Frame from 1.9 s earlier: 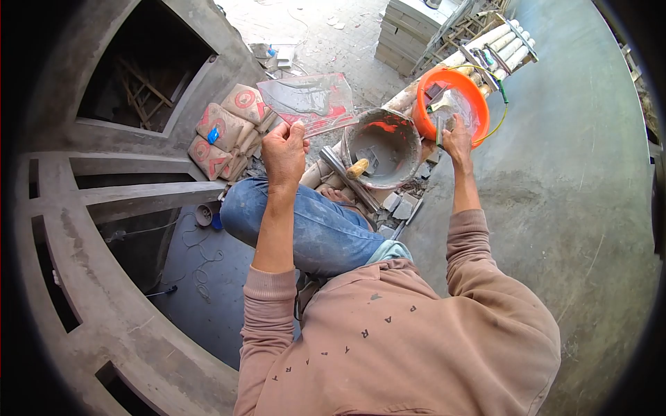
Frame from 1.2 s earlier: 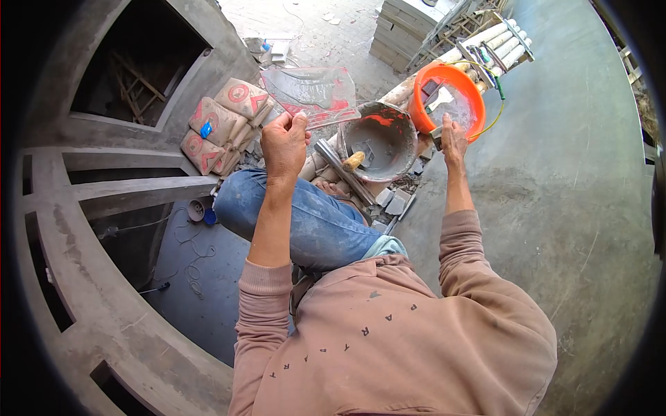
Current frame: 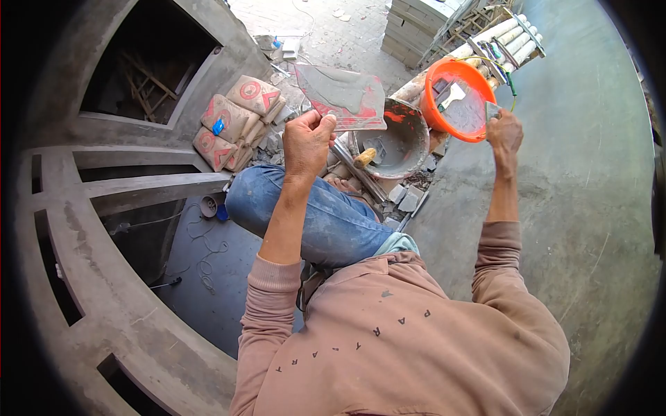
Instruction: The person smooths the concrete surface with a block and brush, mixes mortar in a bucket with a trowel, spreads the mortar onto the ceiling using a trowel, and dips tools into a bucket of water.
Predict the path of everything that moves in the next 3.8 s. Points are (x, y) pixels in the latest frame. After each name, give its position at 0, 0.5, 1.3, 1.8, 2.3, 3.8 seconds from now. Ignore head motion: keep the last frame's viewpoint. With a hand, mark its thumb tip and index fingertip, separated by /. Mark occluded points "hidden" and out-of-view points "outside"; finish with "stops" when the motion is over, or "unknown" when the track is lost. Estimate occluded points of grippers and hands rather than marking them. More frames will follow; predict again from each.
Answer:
red mortar-stained flat plastic float: (342, 98) (367, 107) (375, 121) (358, 102) (364, 118) (310, 94)
small grey-green smoothing block: (492, 113) (390, 125) (405, 128) (394, 133) (412, 122) (451, 148)
left hand: (333, 115)/(334, 128) (360, 137)/(355, 145) (361, 138)/(354, 149) (355, 129)/(349, 140) (351, 134)/(344, 143) (295, 112)/(299, 125)
right hand: (488, 112)/(491, 105) (389, 132)/(400, 111) (402, 136)/(411, 124) (393, 142)/(403, 123) (416, 128)/(420, 119) (455, 153)/(458, 146)

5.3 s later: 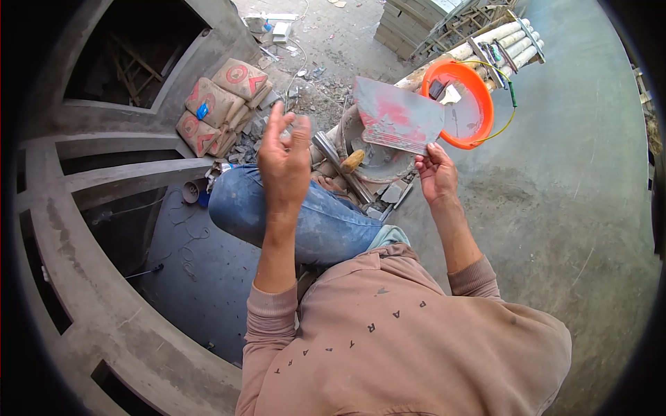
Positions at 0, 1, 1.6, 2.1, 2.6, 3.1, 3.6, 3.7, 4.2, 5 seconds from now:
red mortar-stained flat plastic float: (399, 116) (387, 124) (389, 128) (408, 143) (384, 145) (386, 136) stops
left hand: (306, 120)/(283, 107) (248, 129)/(223, 109) (254, 127)/(225, 107) (259, 123)/(230, 104) (284, 119)/(255, 97) (282, 119)/(254, 98) (283, 118)/(255, 97) (282, 119)/(255, 98) (246, 118)/(215, 97) (146, 393)/(141, 406)
right hand: (429, 146)/(426, 144) (405, 149)/(403, 147) (411, 159)/(409, 155) (421, 178)/(421, 174) (405, 178)/(404, 174) (406, 170)/(404, 167) (405, 176)/(403, 171) (408, 176)/(405, 171) (455, 115)/(455, 113) (454, 95)/(459, 93)

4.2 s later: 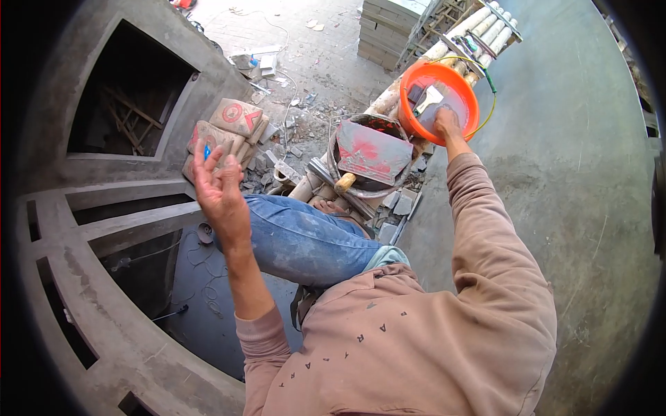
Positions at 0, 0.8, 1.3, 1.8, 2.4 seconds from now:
left hand: (228, 161)/(200, 145) outside outside outside outside
right hand: (440, 115)/(440, 113) (435, 96)/(439, 92) (437, 91)/(443, 99) (428, 91)/(438, 99) (438, 107)/(443, 110)

